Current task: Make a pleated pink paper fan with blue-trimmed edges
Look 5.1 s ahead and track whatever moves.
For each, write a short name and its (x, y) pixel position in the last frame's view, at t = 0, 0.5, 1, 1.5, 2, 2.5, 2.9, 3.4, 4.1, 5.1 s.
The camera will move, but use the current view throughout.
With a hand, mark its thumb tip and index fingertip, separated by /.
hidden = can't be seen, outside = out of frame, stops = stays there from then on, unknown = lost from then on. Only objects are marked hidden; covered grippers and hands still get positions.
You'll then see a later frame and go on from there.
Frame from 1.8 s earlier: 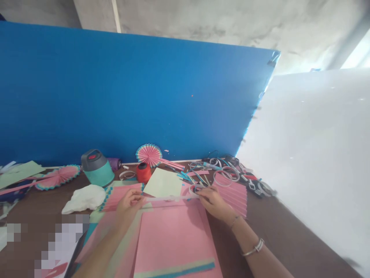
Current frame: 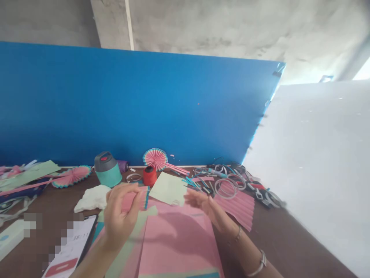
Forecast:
white strip of tape: (162, 205) (172, 204) (173, 215) stops
left hand: (139, 193)/(137, 189) (146, 202)/(144, 194) (147, 217)/(149, 208) (145, 219)/(151, 209) (145, 220)/(150, 209) (144, 221)/(151, 208) (144, 221)/(151, 209) (144, 221)/(151, 209) (144, 221)/(151, 210) (142, 220)/(148, 210)
right hand: (208, 198)/(191, 191) (198, 201)/(198, 207) (198, 211)/(196, 204) (200, 211)/(197, 208) (199, 212)/(197, 209) (199, 211)/(197, 209) (198, 211)/(196, 209) (200, 213)/(196, 210) (200, 213)/(196, 209) (205, 214)/(200, 209)

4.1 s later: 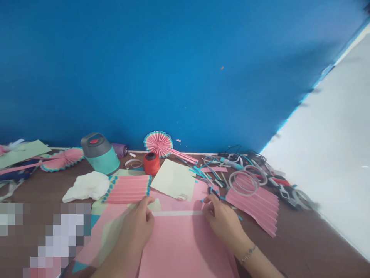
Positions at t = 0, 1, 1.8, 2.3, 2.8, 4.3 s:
pink paper sheet with blue trim: (182, 249) (182, 249) (182, 249) (183, 241) (197, 233) (196, 236)
white strip of tape: (179, 213) (179, 212) (182, 215) (185, 209) (186, 201) (188, 202)
left hand: (145, 215)/(153, 202) (142, 214)/(150, 202) (168, 219)/(174, 214) (162, 212)/(166, 215) (157, 209)/(160, 209) (168, 202)/(168, 208)
right hand: (211, 209)/(206, 204) (216, 211)/(210, 204) (194, 217)/(189, 216) (210, 203)/(212, 214) (216, 198)/(213, 202) (203, 199)/(199, 203)

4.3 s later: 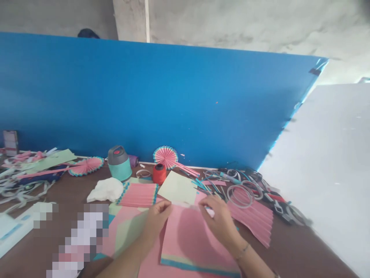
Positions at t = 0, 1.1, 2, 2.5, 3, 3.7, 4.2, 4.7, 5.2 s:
pink paper sheet with blue trim: (197, 239) (203, 239) (205, 238) (207, 237) (207, 235) (207, 236) (206, 237) (203, 237) (198, 242)
white strip of tape: (190, 207) (204, 208) (206, 207) (205, 206) (204, 204) (205, 204) (206, 206) (207, 206) (192, 211)
right hand: (202, 205)/(200, 209) (181, 207)/(178, 214) (179, 208)/(177, 214) (179, 209)/(178, 215) (180, 209)/(177, 213) (181, 209)/(178, 214) (180, 209)/(179, 215) (182, 207)/(177, 205) (183, 207)/(180, 210)

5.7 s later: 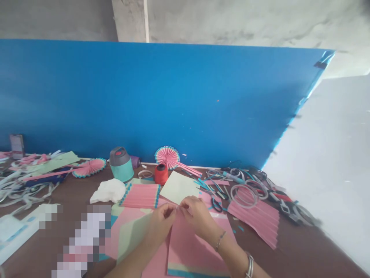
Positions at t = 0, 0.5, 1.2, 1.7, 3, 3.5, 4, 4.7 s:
pink paper sheet with blue trim: (199, 242) (202, 243) (208, 244) (209, 245) (207, 244) (208, 243) (199, 225) (195, 229)
white strip of tape: (212, 215) (212, 214) (210, 210) (211, 212) (211, 210) (210, 209) (203, 185) (201, 197)
left hand: (175, 210)/(178, 214) (176, 210)/(177, 214) (176, 210)/(178, 219) (177, 210)/(177, 219) (176, 211)/(177, 219) (177, 211)/(179, 218) (170, 202)/(171, 209) (170, 201)/(169, 206)
right hand: (185, 208)/(182, 212) (182, 206)/(179, 209) (181, 208)/(180, 214) (181, 209)/(180, 215) (180, 211)/(180, 215) (181, 210)/(181, 216) (216, 184)/(213, 185) (208, 197)/(203, 198)

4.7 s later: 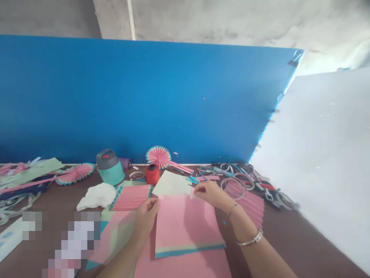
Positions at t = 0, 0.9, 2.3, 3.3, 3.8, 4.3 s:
pink paper sheet with blue trim: (187, 225) (189, 243) (188, 256) stops
short blue paper strip: hidden hidden (195, 181) (195, 182) (174, 214) (175, 219)
left hand: (161, 200)/(161, 205) (165, 208)/(168, 210) (157, 230)/(168, 219) (160, 218)/(164, 212) (162, 200)/(166, 210) (166, 215)/(162, 223)
right hand: (199, 192)/(195, 194) (169, 213)/(160, 201) (203, 185)/(198, 185) (203, 187)/(202, 189) (188, 217)/(184, 218) (186, 221)/(185, 223)

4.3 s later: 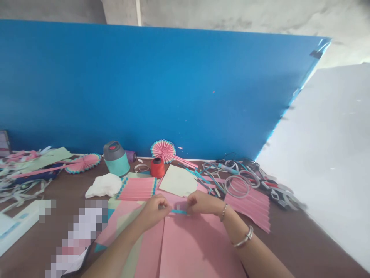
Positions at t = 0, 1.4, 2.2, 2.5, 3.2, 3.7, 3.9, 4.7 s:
left hand: (170, 207)/(167, 214) (166, 209)/(164, 215) (164, 210)/(165, 216) stops
right hand: (190, 214)/(188, 215) (194, 216)/(185, 208) (191, 217)/(187, 212) (190, 217)/(187, 214) (191, 217)/(187, 216) (192, 217)/(187, 215) (192, 217)/(187, 215) (189, 218)/(193, 213)

